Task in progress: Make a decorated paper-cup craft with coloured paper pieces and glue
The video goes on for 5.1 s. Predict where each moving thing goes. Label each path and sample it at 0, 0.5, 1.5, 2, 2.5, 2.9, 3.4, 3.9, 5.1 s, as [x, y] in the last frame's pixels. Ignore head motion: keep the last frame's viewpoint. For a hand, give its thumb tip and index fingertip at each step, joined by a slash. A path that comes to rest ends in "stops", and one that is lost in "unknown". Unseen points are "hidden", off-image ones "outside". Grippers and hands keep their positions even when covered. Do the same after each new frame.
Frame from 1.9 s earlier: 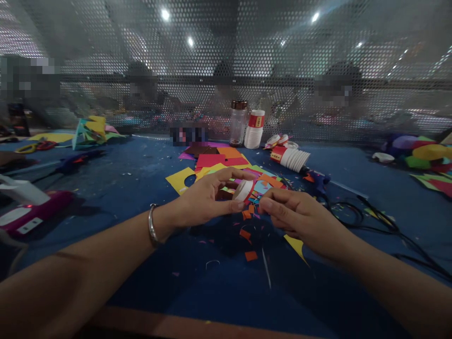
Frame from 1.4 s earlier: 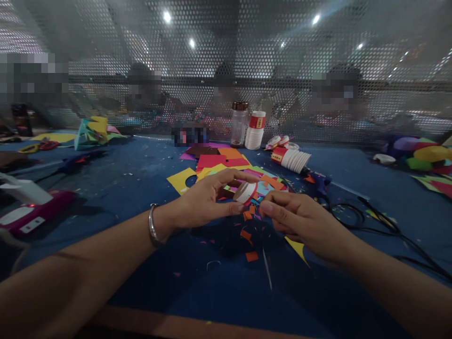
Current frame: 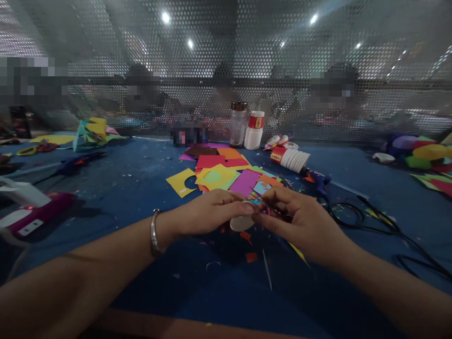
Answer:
white cut-off paper cup base: [242, 218] [247, 221] [245, 204] [248, 208] [247, 209] [242, 200] [234, 191] [232, 191] [241, 194]
small dark scissors: [267, 207] [270, 209] [265, 199] [272, 207] [274, 208] [265, 195] [262, 196] [260, 202] [260, 205]
left hand: [256, 207]/[250, 224] [259, 224]/[253, 222] [254, 201]/[248, 201] [254, 208]/[253, 209] [255, 207]/[250, 211] [256, 203]/[246, 197] [242, 195]/[230, 193] [233, 195]/[226, 199] [234, 197]/[244, 198]
right hand: [251, 217]/[259, 215] [257, 214]/[268, 220] [258, 201]/[265, 216] [258, 209]/[274, 223] [258, 207]/[279, 225] [263, 193]/[283, 213] [257, 200]/[275, 219] [258, 197]/[268, 221] [259, 201]/[275, 229]

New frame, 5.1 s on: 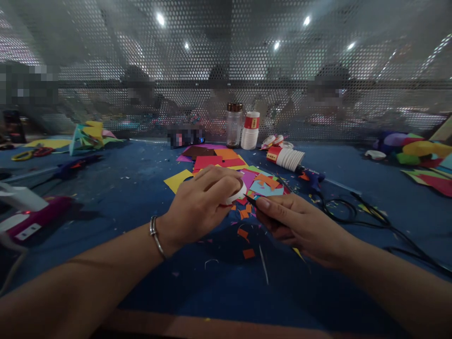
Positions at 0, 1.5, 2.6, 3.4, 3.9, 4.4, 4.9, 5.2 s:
white cut-off paper cup base: [237, 192] [236, 204] [240, 211] [242, 201] [248, 205] [243, 215] [239, 199] [236, 194]
small dark scissors: [255, 202] [259, 198] [266, 209] [265, 190] [270, 191] [268, 195] [271, 191] [271, 191]
left hand: [230, 196]/[240, 197] [250, 208]/[245, 206] [254, 217]/[243, 219] [249, 198]/[236, 194] [258, 209]/[255, 200] [251, 199]/[253, 207] [239, 211]/[246, 187] [237, 212]/[242, 181]
right hand: [253, 199]/[269, 225] [256, 200]/[265, 216] [254, 210]/[272, 226] [252, 197]/[261, 208] [253, 198]/[256, 203] [250, 203]/[252, 206] [252, 199]/[256, 202] [254, 196]/[257, 203]

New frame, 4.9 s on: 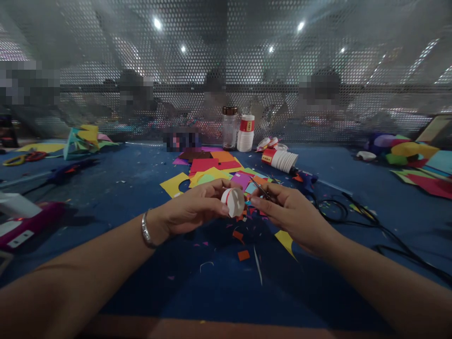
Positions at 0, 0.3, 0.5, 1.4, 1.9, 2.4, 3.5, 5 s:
white cut-off paper cup base: [233, 202] [230, 197] [231, 194] [230, 190] [230, 190] [231, 191] stops
small dark scissors: [264, 193] [264, 194] [264, 193] [250, 196] [248, 202] [248, 206] [245, 206] [246, 202]
left hand: [232, 213]/[240, 190] [230, 214]/[236, 184] [233, 214]/[236, 183] [235, 209]/[233, 180] [234, 205]/[234, 179] [237, 209]/[236, 184] [233, 206]/[235, 183] [226, 208]/[241, 189]
right hand: [245, 202]/[250, 204] [248, 199]/[251, 205] [248, 198]/[251, 205] [249, 192]/[246, 201] [243, 206]/[241, 208] [241, 210]/[238, 211] [242, 210]/[240, 214] [243, 204]/[248, 218]

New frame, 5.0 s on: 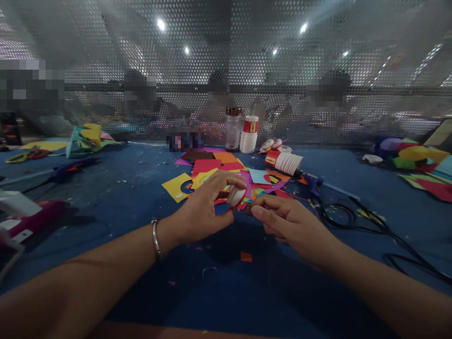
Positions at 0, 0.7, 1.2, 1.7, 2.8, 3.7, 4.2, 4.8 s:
white cut-off paper cup base: [237, 196] [234, 199] [242, 222] [242, 227] [242, 225] [245, 212] [243, 211] [236, 204]
small dark scissors: [251, 205] [258, 201] [267, 205] [269, 204] [270, 203] [270, 213] [270, 213] [264, 196]
left hand: [230, 211]/[246, 191] [236, 193]/[242, 200] [251, 213]/[246, 226] [253, 220]/[244, 228] [253, 217]/[249, 227] [250, 213]/[250, 219] [247, 212]/[249, 218] [250, 209]/[243, 202]
right hand: [249, 208]/[253, 222] [251, 201]/[253, 213] [245, 213]/[256, 218] [246, 214]/[257, 219] [250, 211]/[257, 220] [253, 216]/[267, 229] [255, 214]/[272, 231] [259, 193]/[268, 211]

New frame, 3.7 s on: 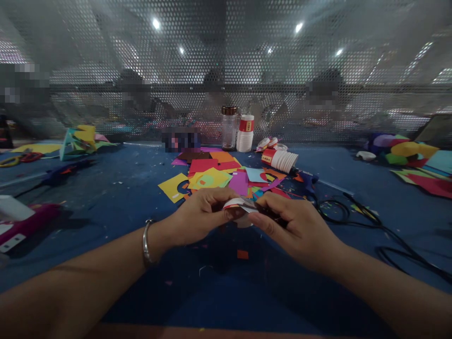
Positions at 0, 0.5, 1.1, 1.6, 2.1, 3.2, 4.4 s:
white cut-off paper cup base: [239, 210] [238, 209] [232, 202] [229, 196] [236, 207] [227, 201] [229, 225]
small dark scissors: [265, 211] [264, 210] [258, 194] [256, 192] [254, 195] [252, 194] [261, 197]
left hand: [245, 211]/[245, 217] [242, 210]/[244, 216] [245, 207]/[238, 200] [238, 204]/[235, 194] [247, 212]/[246, 208] [232, 202]/[235, 197] unknown
right hand: [248, 214]/[261, 227] [250, 212]/[267, 228] [254, 191]/[263, 209] [250, 193]/[258, 211] [243, 201]/[254, 213] [244, 197]/[254, 210] [248, 199]/[255, 207]

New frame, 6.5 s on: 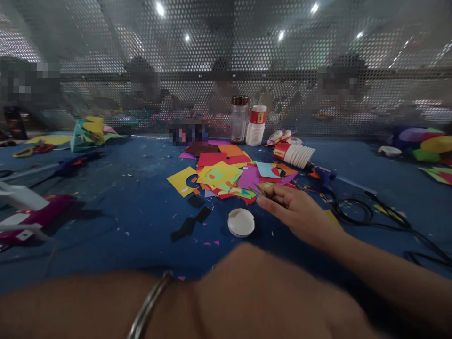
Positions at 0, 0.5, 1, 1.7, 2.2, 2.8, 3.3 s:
white cut-off paper cup base: [241, 222] [241, 222] [240, 200] [238, 219] stops
small dark scissors: [270, 196] [270, 197] [273, 197] [267, 215] [267, 217] [281, 234] [281, 234]
right hand: [257, 197]/[266, 208] [258, 199]/[267, 208] [263, 200]/[269, 207] [267, 222]/[265, 216] [267, 223]/[272, 223] [298, 188]/[301, 197] [291, 193]/[300, 203]

